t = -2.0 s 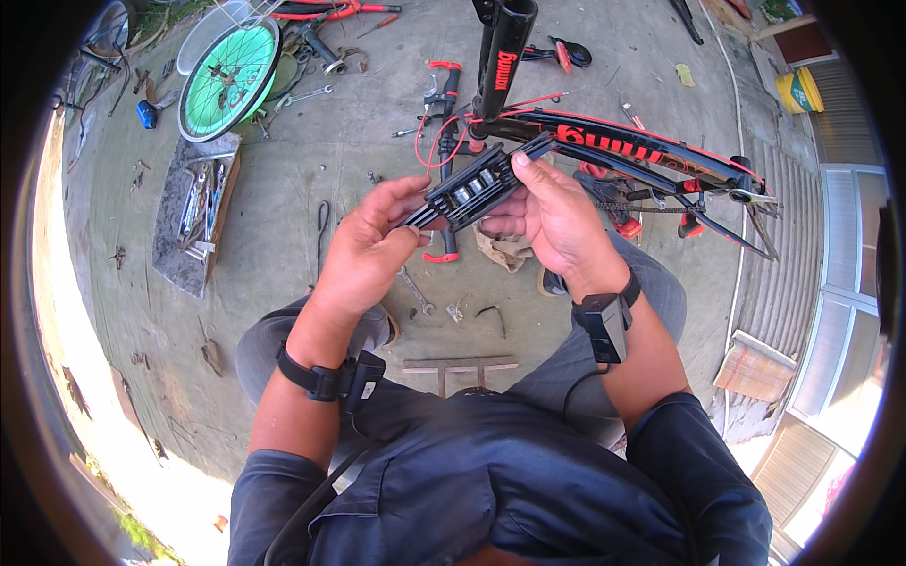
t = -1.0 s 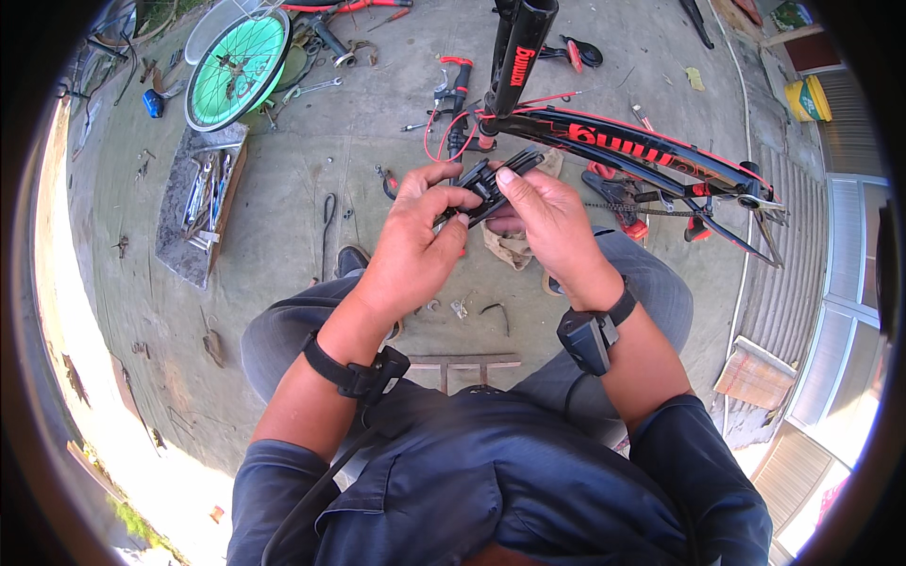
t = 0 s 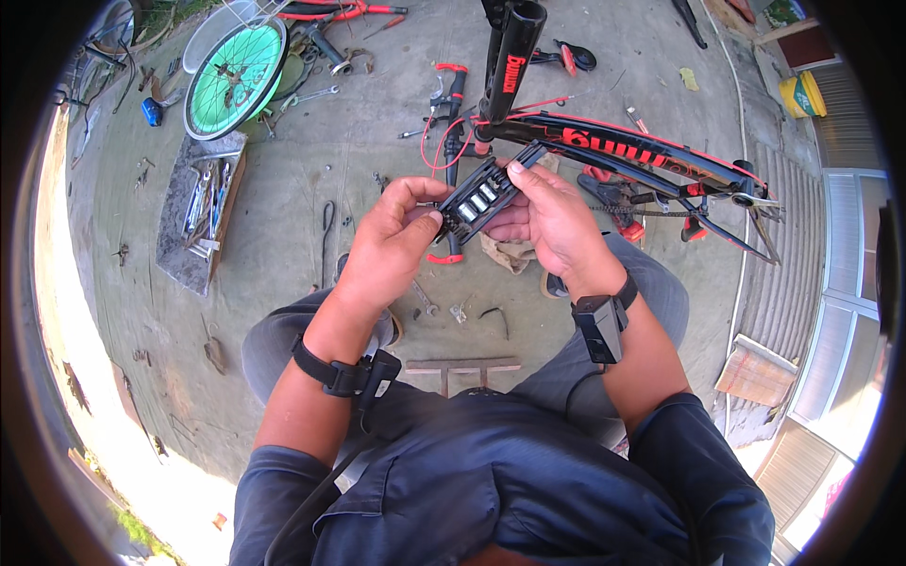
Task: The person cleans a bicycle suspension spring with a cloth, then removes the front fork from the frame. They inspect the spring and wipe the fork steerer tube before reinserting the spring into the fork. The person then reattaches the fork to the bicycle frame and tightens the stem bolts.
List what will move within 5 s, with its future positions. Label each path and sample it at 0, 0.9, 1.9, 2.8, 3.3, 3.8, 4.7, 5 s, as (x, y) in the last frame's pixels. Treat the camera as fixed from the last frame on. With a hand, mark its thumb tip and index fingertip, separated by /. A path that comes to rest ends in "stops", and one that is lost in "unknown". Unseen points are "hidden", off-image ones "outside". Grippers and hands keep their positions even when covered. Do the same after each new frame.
left hand: (437, 217)/(447, 197) (445, 222)/(452, 199) (442, 217)/(447, 190) (447, 204)/(453, 207) (433, 196)/(448, 197) (431, 195)/(448, 196) (416, 188)/(437, 189) (414, 187)/(439, 192)
right hand: (516, 164)/(492, 167) (484, 201)/(480, 164) (493, 191)/(502, 155) (484, 209)/(477, 169) (495, 187)/(479, 176) (490, 195)/(477, 179) (520, 167)/(483, 174) (519, 171)/(490, 169)

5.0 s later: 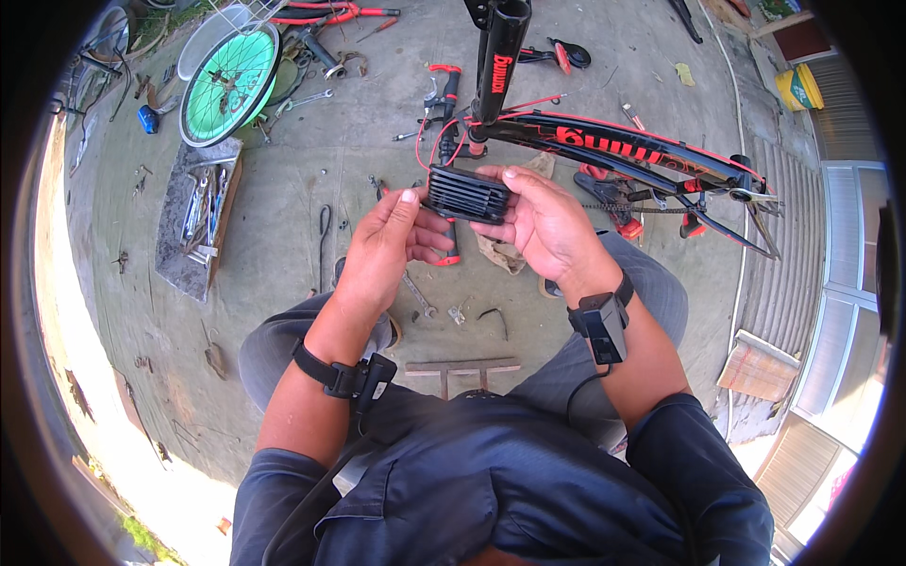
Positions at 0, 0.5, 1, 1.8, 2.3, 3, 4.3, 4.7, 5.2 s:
black folding bike multi-tool: (467, 195) (467, 190) (462, 199) (452, 197) (453, 206) (454, 221) (449, 226) (440, 219) (435, 209)
left hand: (406, 190)/(432, 195) (412, 192)/(439, 209) (428, 206)/(435, 203) (442, 220)/(428, 175) (442, 238)/(434, 172) (446, 246)/(446, 183) (434, 249)/(438, 186) (421, 243)/(426, 181) (420, 226)/(416, 170)
right hand: (511, 172)/(482, 170) (512, 178)/(487, 167) (497, 189)/(483, 184) (459, 229)/(467, 166) (473, 213)/(457, 192) (471, 214)/(450, 218) (477, 214)/(439, 230) (480, 212)/(440, 229) (474, 201)/(445, 212)

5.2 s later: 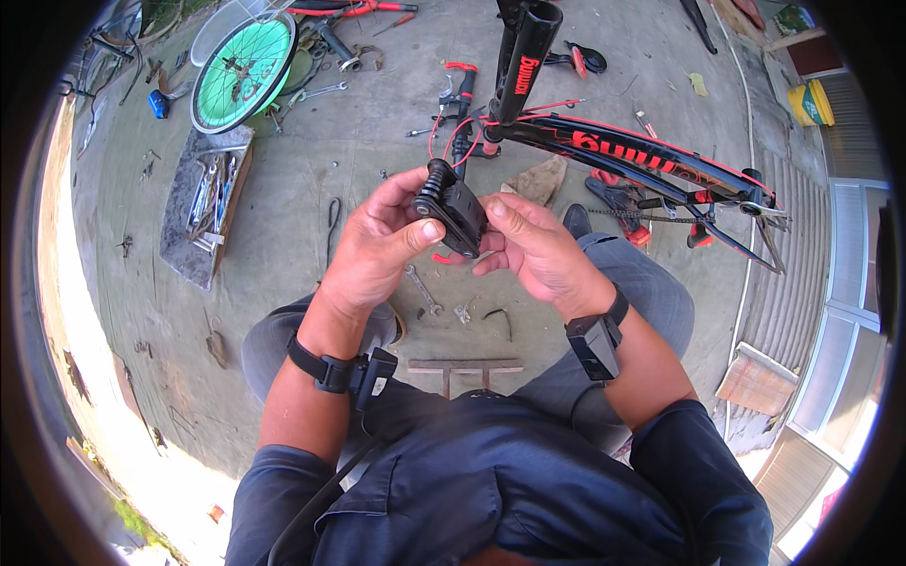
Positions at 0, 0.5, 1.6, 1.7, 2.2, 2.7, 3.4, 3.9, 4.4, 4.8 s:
black folding bike multi-tool: (452, 208) (456, 199) (472, 197) (472, 197) (474, 197) (480, 196) (481, 201) (485, 203) (484, 202) (467, 204)
left hand: (438, 225)/(434, 168) (433, 196)/(433, 186) (416, 184)/(430, 187) (415, 183)/(430, 187) (412, 182)/(430, 187) (412, 183)/(429, 188) (420, 186)/(432, 188) (423, 187)/(431, 192) (423, 188)/(434, 189) (456, 219)/(450, 189)
right hand: (492, 201)/(461, 211) (470, 224)/(459, 195) (500, 209)/(462, 192) (500, 209)/(463, 191) (499, 211)/(465, 191) (485, 201)/(467, 191) (480, 205)/(468, 187) (491, 198)/(468, 189) (478, 209)/(467, 195) (471, 213)/(462, 195)

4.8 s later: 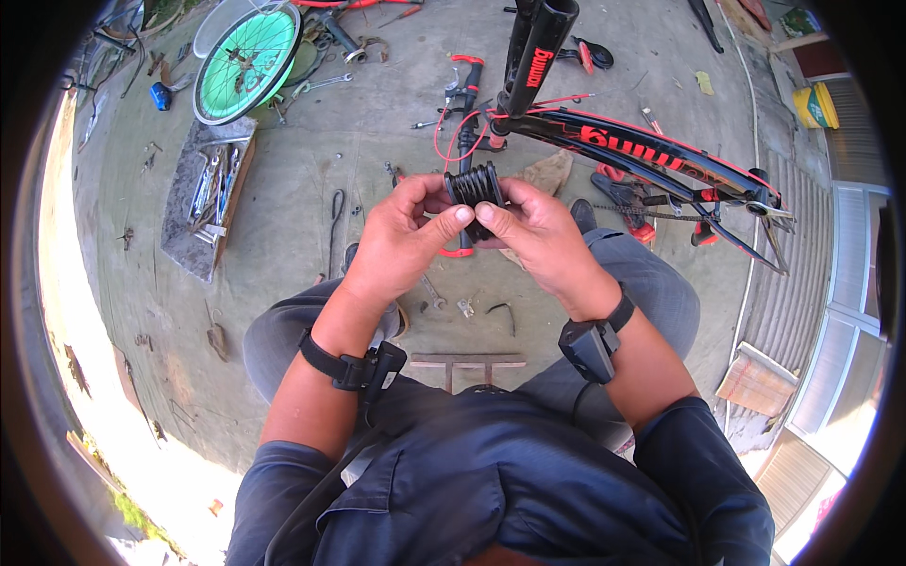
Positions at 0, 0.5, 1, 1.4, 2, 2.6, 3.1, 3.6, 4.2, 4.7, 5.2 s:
black folding bike multi-tool: (476, 197) (471, 199) (473, 202) (476, 204) (479, 219) (495, 216) (494, 213) (478, 214) (436, 225) (418, 216) (383, 191)
dirty beige cloth rag: (549, 173) (549, 173) (549, 173) (549, 173) (549, 173) (549, 173) (549, 173) (549, 173) (549, 173) (527, 189) (521, 201)
left hand: (464, 211)/(458, 181) (460, 216)/(453, 179) (461, 217)/(455, 181) (461, 214)/(455, 182) (448, 197)/(456, 193) (442, 196)/(453, 181) (430, 187)/(438, 176) (471, 222)/(465, 208) (442, 230)/(434, 222) (421, 216)/(415, 211) (380, 190)/(380, 184)
right hand: (480, 205)/(471, 187) (482, 211)/(471, 180) (482, 214)/(470, 185) (485, 207)/(468, 185) (508, 175)/(468, 202) (495, 186)/(464, 206) (501, 176)/(468, 200) (484, 194)/(463, 199) (484, 237)/(489, 229) (496, 273)/(504, 256) (506, 243)/(507, 237)

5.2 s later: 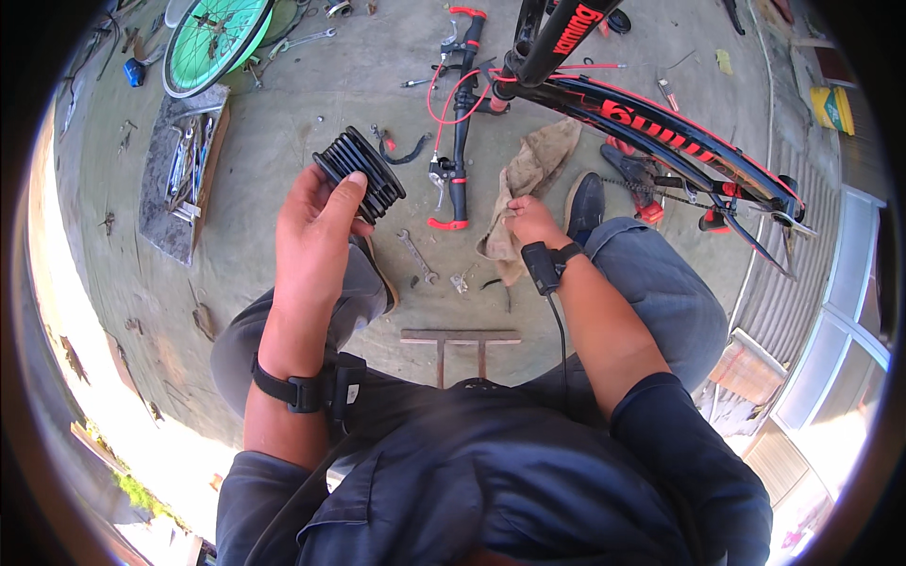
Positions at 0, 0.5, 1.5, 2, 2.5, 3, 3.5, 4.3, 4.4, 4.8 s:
black folding bike multi-tool: (360, 174) (376, 176) (382, 179) (379, 179) (383, 178) stops
dirty beige cloth rag: (527, 184) (477, 251) outside outside outside outside outside outside outside outside
left hand: (356, 174)/(357, 164) (372, 177)/(374, 171) (381, 180)/(378, 173) (380, 180)/(378, 171) (383, 182)/(378, 169) (387, 185)/(379, 168) stops
right hand: (504, 215)/(505, 208) (500, 172)/(502, 187) outside outside outside unknown

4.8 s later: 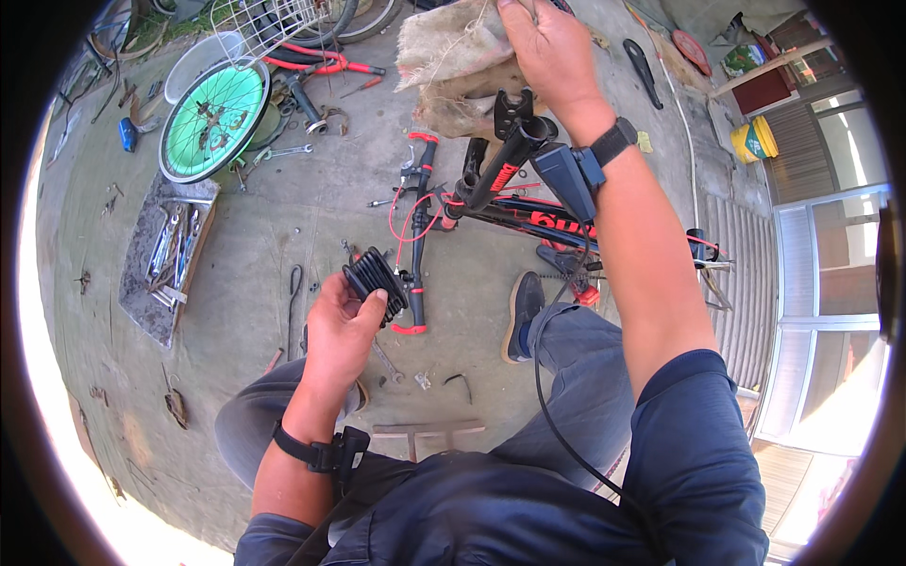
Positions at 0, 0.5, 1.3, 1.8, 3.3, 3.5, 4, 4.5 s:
dirty beige cloth rag: (460, 64) (580, 56) (502, 67) (505, 53) (575, 304) (524, 320) (550, 107) (534, 113)
right hand: (507, 12)/(506, 14) (647, 27)/(612, 9) (510, 18)/(479, 19) outside (615, 237)/(587, 243) (534, 274)/(528, 265) (531, 66)/(539, 34) (510, 53)/(521, 45)

